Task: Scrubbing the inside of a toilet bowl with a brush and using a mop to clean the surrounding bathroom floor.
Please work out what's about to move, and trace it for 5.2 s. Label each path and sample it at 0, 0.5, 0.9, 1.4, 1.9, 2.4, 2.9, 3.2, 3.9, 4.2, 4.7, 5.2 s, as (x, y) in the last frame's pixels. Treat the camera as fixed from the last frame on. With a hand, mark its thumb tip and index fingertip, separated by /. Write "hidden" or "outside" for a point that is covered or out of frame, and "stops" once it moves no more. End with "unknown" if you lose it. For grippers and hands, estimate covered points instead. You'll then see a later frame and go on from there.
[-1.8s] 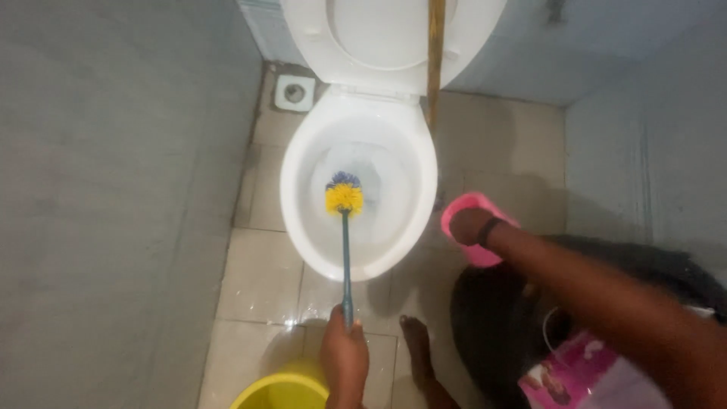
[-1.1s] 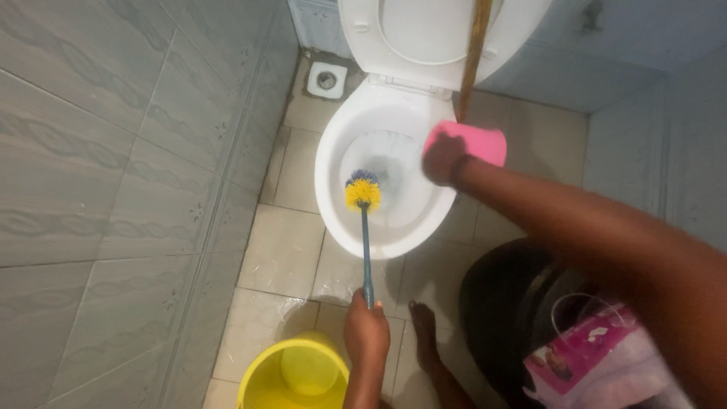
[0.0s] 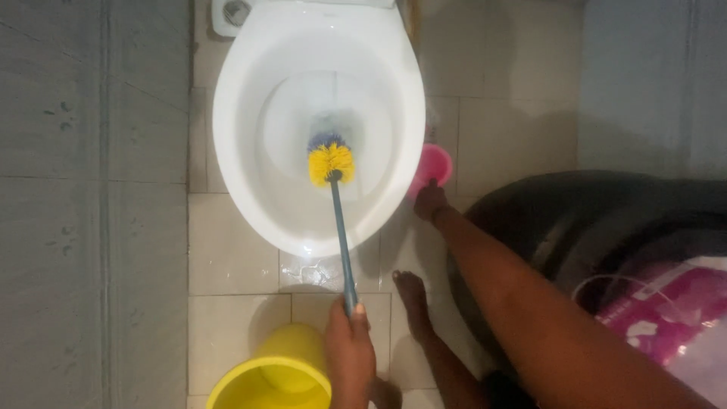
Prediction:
toilet brush with yellow and blue bristles: (338, 210) (333, 229) (356, 225) (376, 219) (484, 220) (460, 171) (470, 165) (513, 100) (567, 9) stops
pink toilet brush holder: (431, 169) (431, 185) (431, 185) (431, 185) (431, 185) (431, 185) (434, 174) (476, 116) (516, 56) stops
string mop with wooden handle and red head: (413, 17) (413, 17) (413, 17) (413, 17) (413, 17) (413, 17) (413, 17) (413, 17) (413, 17) (413, 17) outside (537, 149)
left hand: (360, 306)/(353, 297) (373, 318)/(356, 302) (361, 354)/(348, 320) (337, 322)/(326, 301) (387, 296)/(376, 272) (399, 292)/(390, 269) (410, 256)/(400, 233) (429, 208)/(418, 186) (433, 155)/(419, 133) (440, 103)/(414, 61) unknown
right hand: (424, 205)/(431, 202) (427, 211)/(425, 217) (377, 275)/(384, 283) (392, 258)/(399, 259) (441, 255)/(443, 251) (440, 187)/(443, 188) (469, 162)/(470, 163) (510, 110)/(513, 107) (515, 34)/(522, 26) outside outside (494, 100)/(507, 108)

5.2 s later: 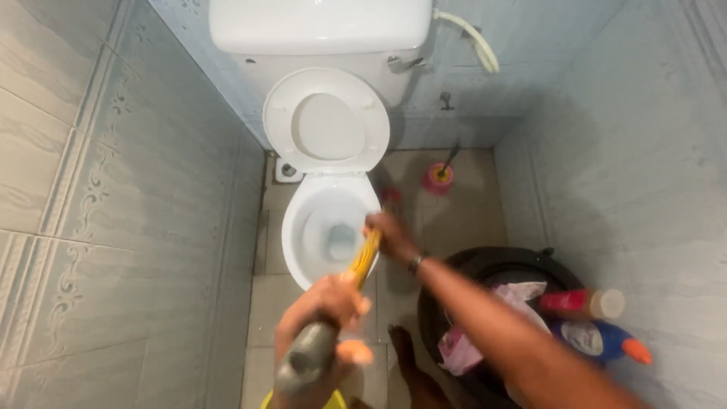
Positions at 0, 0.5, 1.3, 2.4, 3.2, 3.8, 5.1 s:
string mop with wooden handle and red head: (371, 244) (411, 219) outside outside outside (230, 405) outside
left hand: (370, 354)/(347, 324) (442, 288)/(418, 281) outside outside outside outside outside
right hand: (365, 229)/(371, 230) (403, 194)/(403, 199) (366, 361)/(365, 354) outside outside (267, 342)/(262, 340) (255, 383)/(253, 376)

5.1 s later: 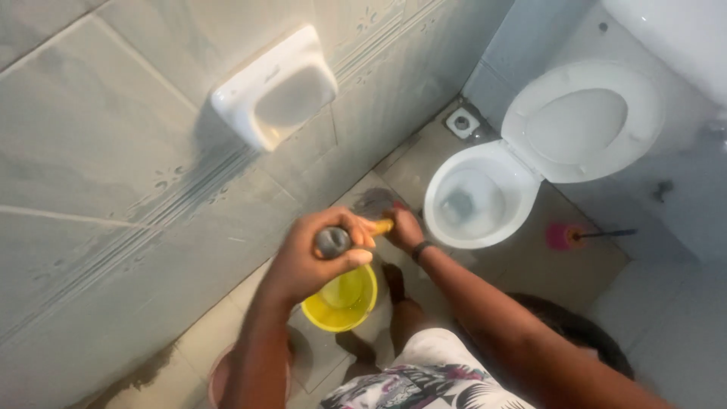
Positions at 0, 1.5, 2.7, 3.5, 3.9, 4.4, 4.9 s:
string mop with wooden handle and red head: (385, 226) (199, 226) (250, 267) (256, 345) (285, 348) (328, 360) (316, 390)
left hand: (367, 263)/(355, 251) (218, 216)/(221, 209) (249, 289)/(242, 280) (265, 331)/(269, 326) (283, 331)/(288, 328) (304, 364)/(315, 349) (319, 302)/(313, 300)
right hand: (378, 225)/(380, 220) (184, 267)/(178, 220) (275, 270)/(265, 265) (328, 303)/(328, 303) (342, 293)/(344, 294) (346, 271)/(351, 277) (339, 282)/(339, 285)

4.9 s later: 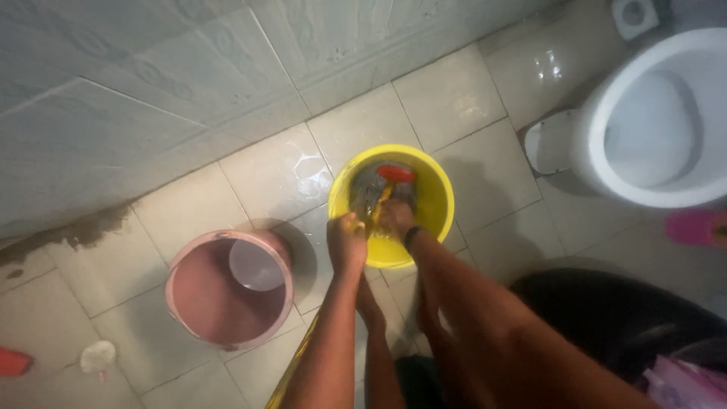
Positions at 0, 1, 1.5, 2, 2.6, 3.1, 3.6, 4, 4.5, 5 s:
string mop with wooden handle and red head: (312, 335) (406, 325) (404, 325) (421, 328) (415, 331) (417, 327) (410, 328) (409, 331) (417, 338) (410, 334)
left hand: (360, 225)/(352, 217) (354, 231)/(379, 238) (373, 204)/(399, 197) (372, 243)/(408, 230) (391, 221)/(408, 227) (399, 218)/(399, 223) (369, 229)/(385, 231) (364, 247)/(388, 237) (385, 227)/(399, 233) (375, 224)/(391, 232)
right hand: (383, 206)/(381, 210) (392, 223)/(388, 230) (426, 232)/(408, 245) (438, 193)/(389, 189) (390, 201)/(387, 202) (374, 210)/(383, 205) (420, 178)/(378, 193) (418, 185)/(376, 187) (386, 203)/(380, 191) (370, 204)/(373, 189)

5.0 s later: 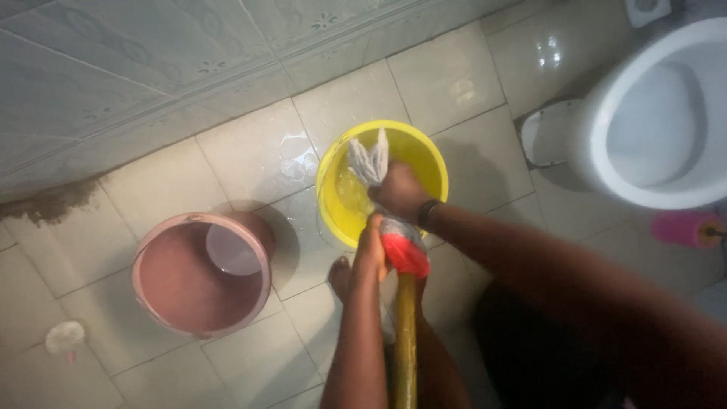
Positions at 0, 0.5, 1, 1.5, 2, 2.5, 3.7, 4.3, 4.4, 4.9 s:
string mop with wooden handle and red head: (406, 329) (428, 328) (445, 337) (445, 339) (446, 338) (396, 301) (448, 156) (448, 103) (473, 76) outside
left hand: (376, 214)/(392, 223) (393, 193)/(395, 195) (430, 216)/(425, 207) (427, 224)/(426, 230) (421, 227)/(414, 229) (395, 160)/(382, 162) (434, 172)/(422, 163) (527, 166)/(521, 146) (455, 147)/(447, 132) outside
right hand: (372, 193)/(376, 177) (395, 195)/(394, 198) (412, 177)/(396, 190) (394, 187)/(385, 181) (395, 167)/(397, 187) (468, 152)/(436, 143) (462, 152)/(460, 132) (454, 112)/(451, 89) (484, 82)/(477, 63) outside/(597, 8)

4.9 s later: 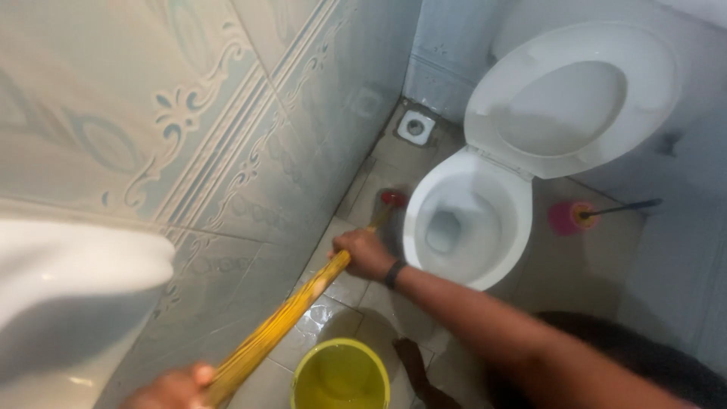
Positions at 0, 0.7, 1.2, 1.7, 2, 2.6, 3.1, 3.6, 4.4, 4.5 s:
string mop with wooden handle and red head: (341, 260) (407, 185) (384, 184) (434, 185) (436, 173) (426, 142) (413, 190) (376, 322) outside outside
left hand: (224, 403)/(207, 373) (320, 255)/(316, 248) (286, 256)/(282, 259) (423, 237)/(408, 231) (455, 211)/(430, 211) (507, 267)/(467, 256) (439, 268)/(426, 243) outside outside outside
right hand: (330, 256)/(341, 257) (403, 188)/(406, 182) (373, 192)/(377, 189) (428, 174)/(429, 165) (423, 177)/(427, 168) (407, 148)/(404, 146) (389, 192)/(400, 182) (354, 278)/(348, 274) (348, 390)/(355, 375) (328, 402)/(334, 383)

